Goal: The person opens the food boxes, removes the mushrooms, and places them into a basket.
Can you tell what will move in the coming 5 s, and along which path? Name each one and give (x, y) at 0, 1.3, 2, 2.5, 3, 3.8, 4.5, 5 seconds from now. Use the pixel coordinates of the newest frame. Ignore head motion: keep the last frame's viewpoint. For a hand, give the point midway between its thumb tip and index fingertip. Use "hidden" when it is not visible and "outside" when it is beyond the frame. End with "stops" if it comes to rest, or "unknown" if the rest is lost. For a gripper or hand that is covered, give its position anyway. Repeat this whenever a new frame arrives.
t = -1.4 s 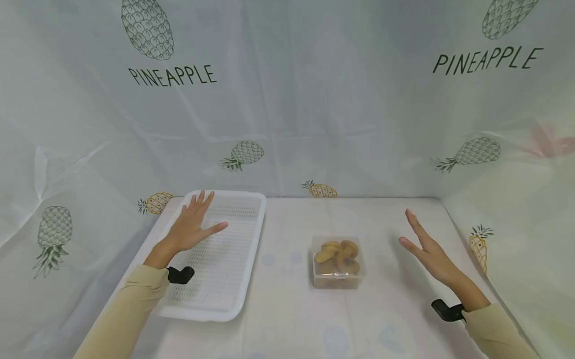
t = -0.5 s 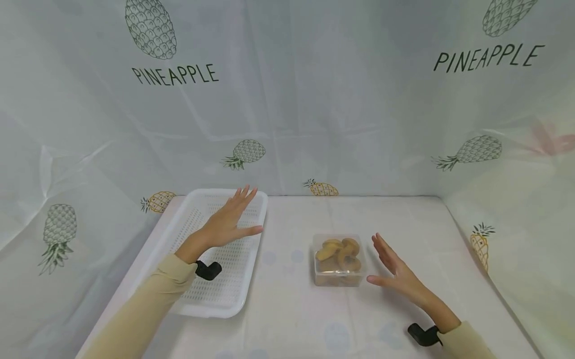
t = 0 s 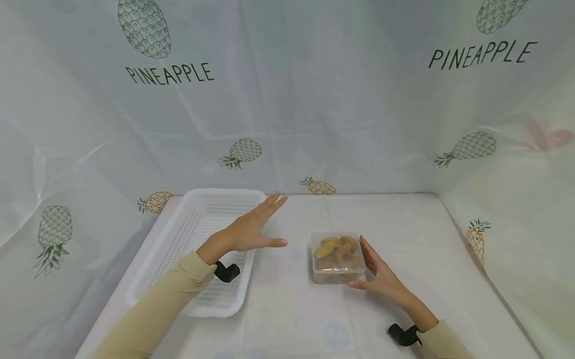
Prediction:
clear plastic box lid: (338, 251) (339, 252) (338, 251) (338, 251) (338, 247) (338, 225) (336, 213) (333, 211)
left hand: (287, 221) (350, 269) (353, 268) (354, 268) (353, 264) (347, 225) (339, 206) (329, 197)

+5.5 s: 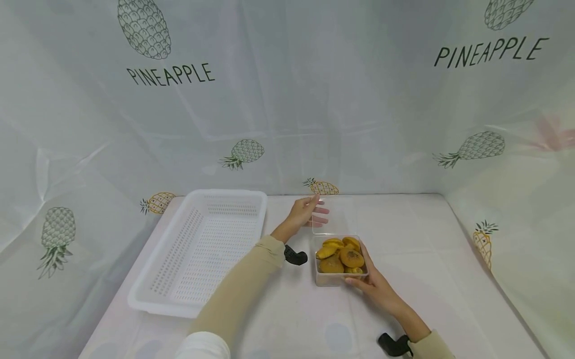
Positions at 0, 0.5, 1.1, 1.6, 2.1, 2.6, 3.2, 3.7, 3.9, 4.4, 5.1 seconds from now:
clear plastic box lid: (334, 214) (334, 217) (331, 224) stops
left hand: (323, 200) (323, 210) (322, 223) (322, 220) (311, 207) (319, 213) (332, 245) (331, 257) (330, 257) (330, 254) (330, 248)

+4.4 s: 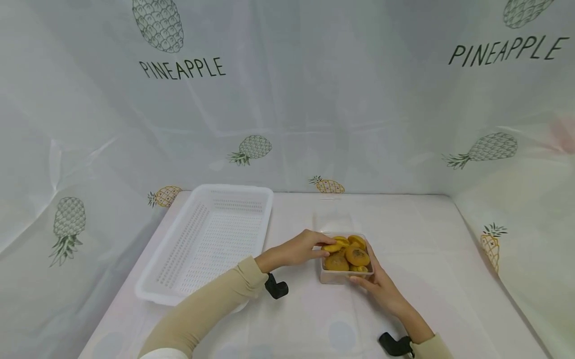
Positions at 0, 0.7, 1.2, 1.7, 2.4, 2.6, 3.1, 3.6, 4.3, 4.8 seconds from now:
yellow mushroom: (334, 246) (336, 244) (337, 242) (336, 242) (333, 238) (331, 236) (311, 216) (277, 204) (246, 204) (248, 215)
left hand: (336, 252) (337, 246) (336, 242) (336, 242) (330, 236) (326, 231) (301, 213) (266, 203) (234, 203) (237, 213)

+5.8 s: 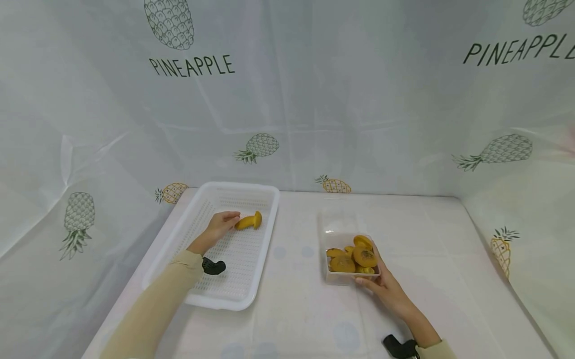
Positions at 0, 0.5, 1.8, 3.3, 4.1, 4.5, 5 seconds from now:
yellow mushroom: (365, 257) (365, 257) (365, 257) (366, 254) (352, 230) (323, 217) (288, 209)
left hand: (238, 217) (254, 200) (354, 236) (378, 260) (358, 228) (325, 212) (288, 202)

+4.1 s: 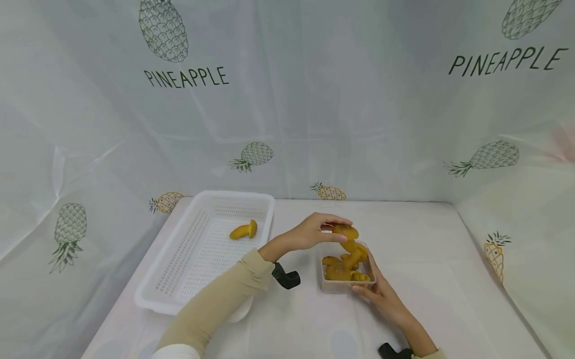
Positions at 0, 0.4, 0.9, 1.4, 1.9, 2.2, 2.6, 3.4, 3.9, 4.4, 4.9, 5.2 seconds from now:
yellow mushroom: (347, 236) (317, 224) (283, 217) (251, 212) (235, 212) (231, 214) (230, 216) (230, 221) stops
left hand: (352, 235) (320, 218) (282, 209) (248, 205) (228, 205) (223, 207) (222, 209) (221, 216) (220, 218) (222, 207) (243, 197) (261, 196)

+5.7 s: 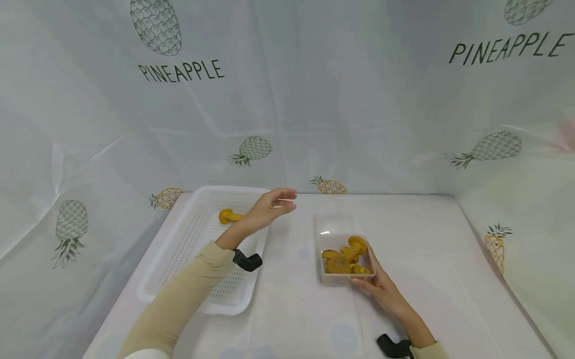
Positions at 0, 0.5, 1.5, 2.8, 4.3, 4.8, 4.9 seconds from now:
yellow mushroom: (354, 248) (354, 248) (355, 248) (355, 237) (292, 216) (255, 207) (251, 208)
left hand: (297, 200) (334, 227) (358, 255) (359, 239) (291, 216) (253, 207) (248, 208)

